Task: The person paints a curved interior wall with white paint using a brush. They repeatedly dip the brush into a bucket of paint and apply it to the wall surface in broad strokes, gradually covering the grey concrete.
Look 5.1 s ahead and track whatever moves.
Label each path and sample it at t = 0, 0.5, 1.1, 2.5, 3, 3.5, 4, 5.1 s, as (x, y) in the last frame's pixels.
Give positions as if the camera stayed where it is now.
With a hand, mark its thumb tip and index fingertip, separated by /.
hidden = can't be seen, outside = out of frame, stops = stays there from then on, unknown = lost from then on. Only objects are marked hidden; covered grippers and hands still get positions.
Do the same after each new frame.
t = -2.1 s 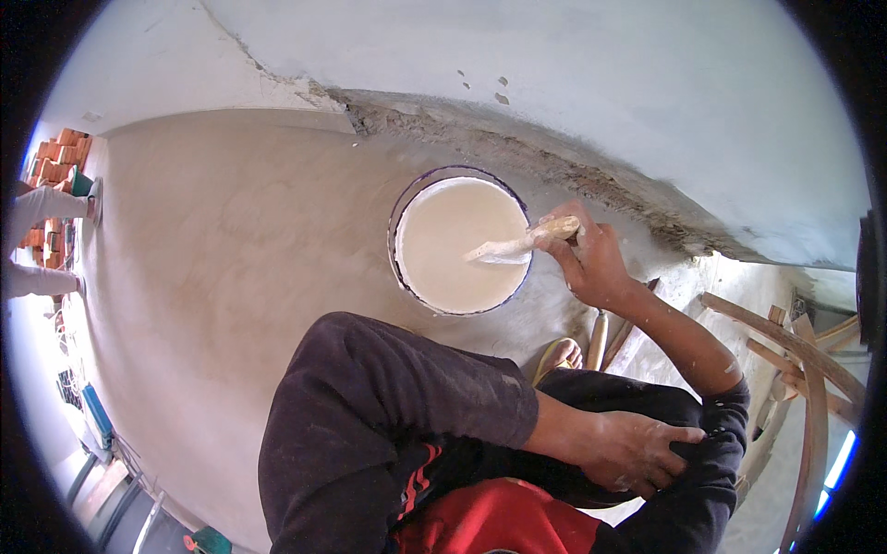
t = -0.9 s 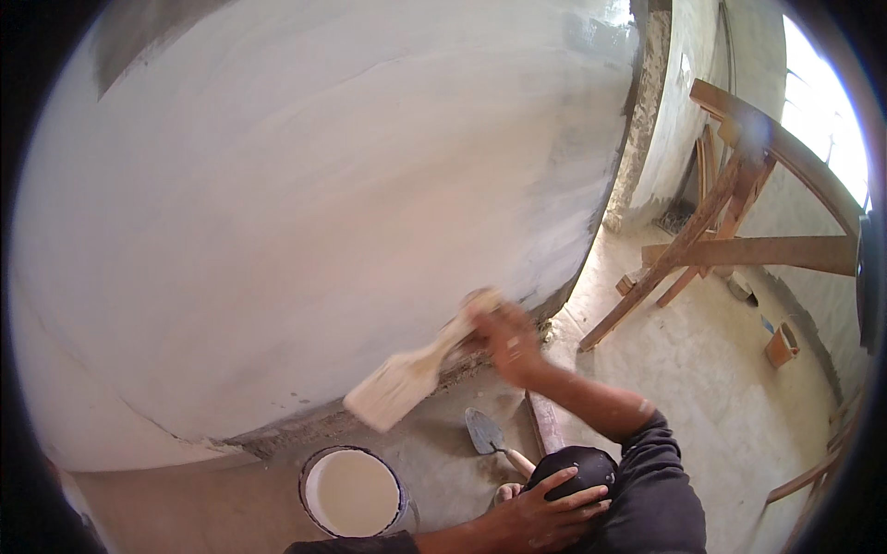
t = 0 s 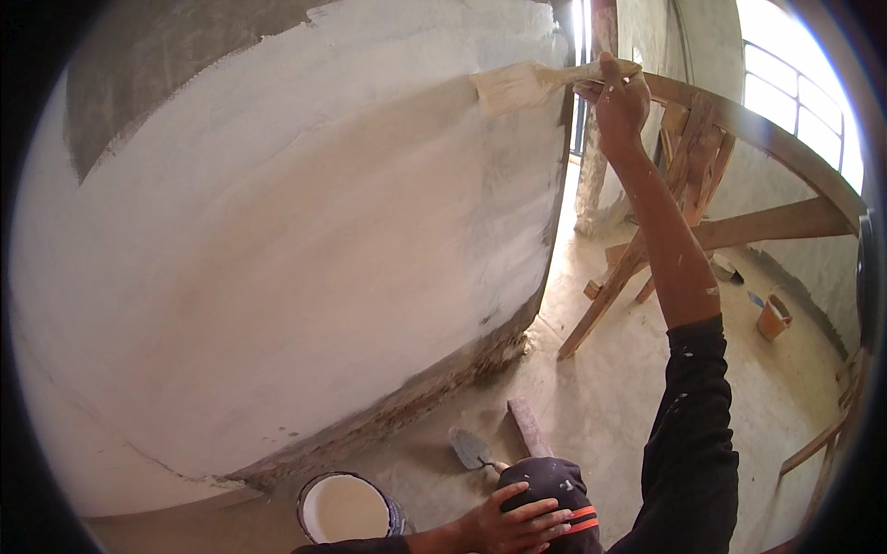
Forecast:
paint-covered flat brush: (549, 80) (549, 74) (605, 73) (584, 85) (570, 80) (489, 76) (541, 53) (302, 39)
right hand: (592, 65)/(603, 65) (590, 54)/(598, 54) (635, 65)/(647, 69) (619, 86)/(638, 90) (608, 70)/(606, 85) (530, 56)/(519, 66) (560, 36)/(590, 36) outside

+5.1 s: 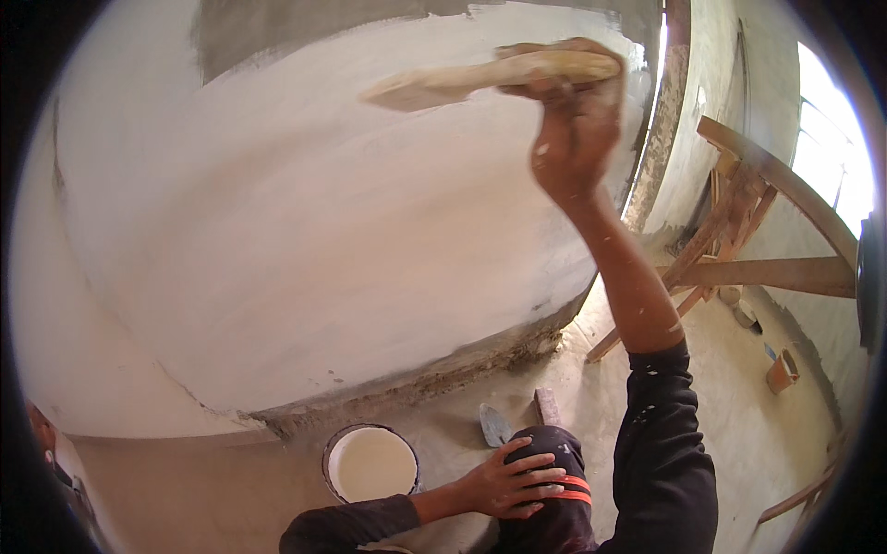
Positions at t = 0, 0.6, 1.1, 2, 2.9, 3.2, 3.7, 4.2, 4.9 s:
paint-covered flat brush: (478, 78) (610, 87) (672, 121) (622, 114) (374, 449) (367, 463) (373, 463) (391, 453) (383, 453)
right hand: (544, 67)/(558, 43) (645, 91)/(663, 90) (696, 115)/(716, 133) (655, 117)/(665, 116) (372, 442)/(367, 430) (371, 471)/(366, 462) (377, 471)/(370, 461) (379, 442)/(383, 438) (390, 450)/(383, 432)

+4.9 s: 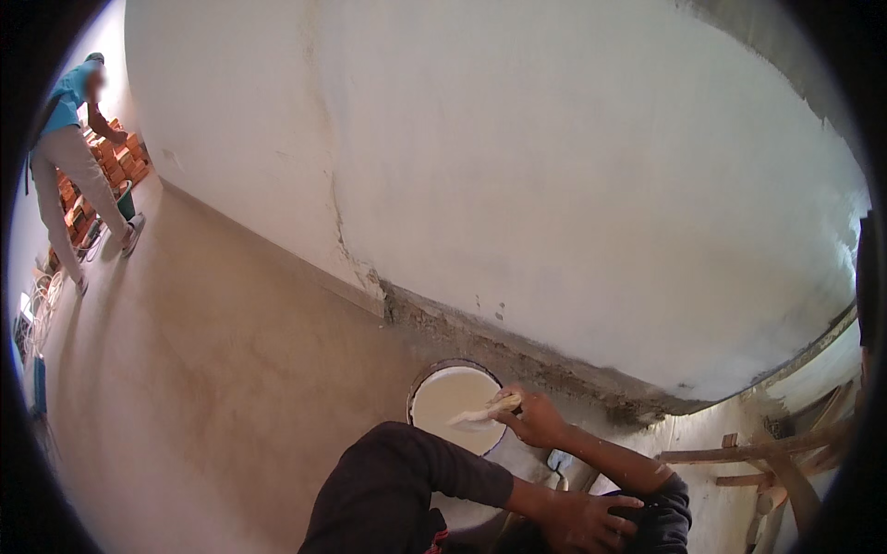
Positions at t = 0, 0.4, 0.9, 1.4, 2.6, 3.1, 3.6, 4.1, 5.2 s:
paint-covered flat brush: (485, 413) (494, 411) (497, 391) (588, 358) hidden hidden hidden hidden hidden
left hand: outside outside outside outside (706, 456)/(727, 446) unknown
right hand: (496, 416)/(502, 395) (504, 413)/(513, 392) (514, 387)/(525, 372) (631, 340)/(626, 340) unknown

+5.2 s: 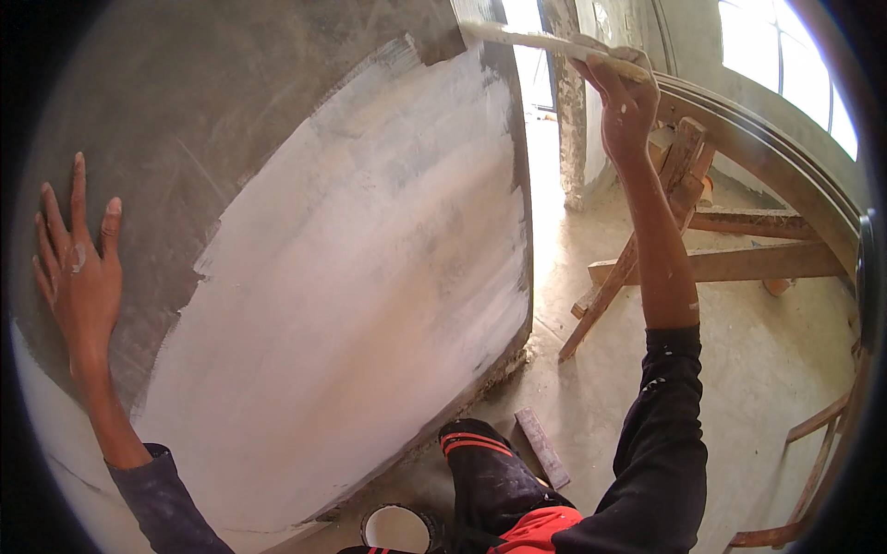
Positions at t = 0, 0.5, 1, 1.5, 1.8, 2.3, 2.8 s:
paint-covered flat brush: (554, 47) (570, 47) (568, 66) (566, 88) (558, 37) (562, 41) (566, 45)
right hand: (594, 66)/(602, 58) (611, 45)/(618, 43) outside (601, 88)/(600, 78) (597, 34)/(611, 24) outside (597, 44)/(604, 42)

